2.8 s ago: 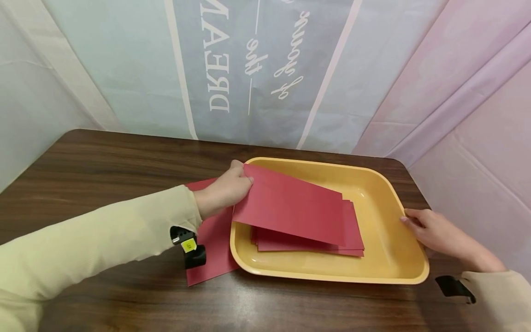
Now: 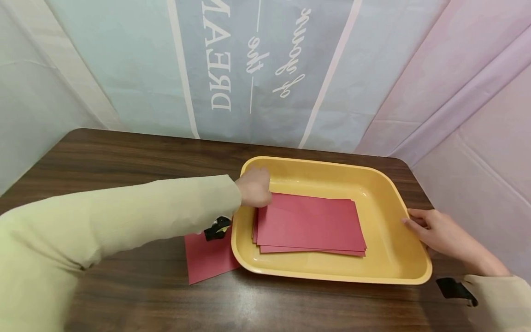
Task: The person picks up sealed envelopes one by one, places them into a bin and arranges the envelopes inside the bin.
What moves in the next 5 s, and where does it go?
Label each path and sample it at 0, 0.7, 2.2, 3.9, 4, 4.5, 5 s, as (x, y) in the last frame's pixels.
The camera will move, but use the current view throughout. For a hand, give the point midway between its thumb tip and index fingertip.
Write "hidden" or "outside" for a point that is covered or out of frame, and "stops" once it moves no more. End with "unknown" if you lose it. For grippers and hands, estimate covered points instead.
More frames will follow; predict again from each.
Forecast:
red envelope: (206, 241) (206, 241) (202, 224) (181, 219) stops
left hand: (269, 192) (236, 174) (204, 214) (160, 200) (160, 203) (154, 204) (156, 210)

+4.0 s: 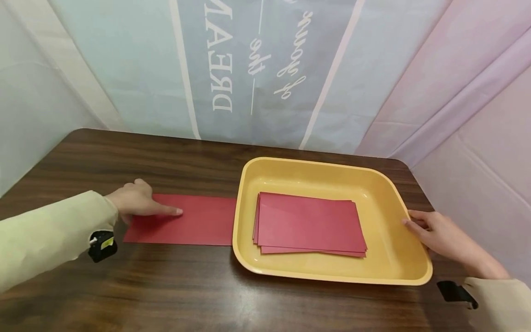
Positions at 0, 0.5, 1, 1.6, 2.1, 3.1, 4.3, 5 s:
red envelope: (184, 219) (183, 218) (183, 216) (182, 208) (182, 202) hidden (269, 197) (302, 215)
left hand: (161, 204) (155, 205) (157, 210) (151, 186) (141, 175) unknown

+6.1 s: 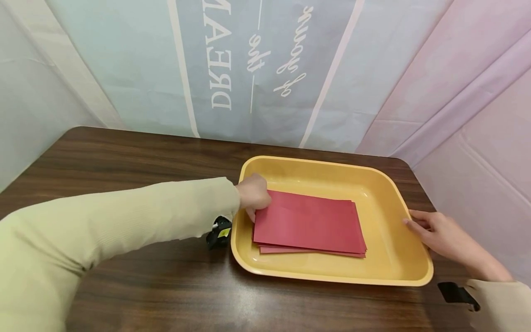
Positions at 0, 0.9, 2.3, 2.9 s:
left hand: (268, 203) (267, 197) (227, 179) (207, 199)

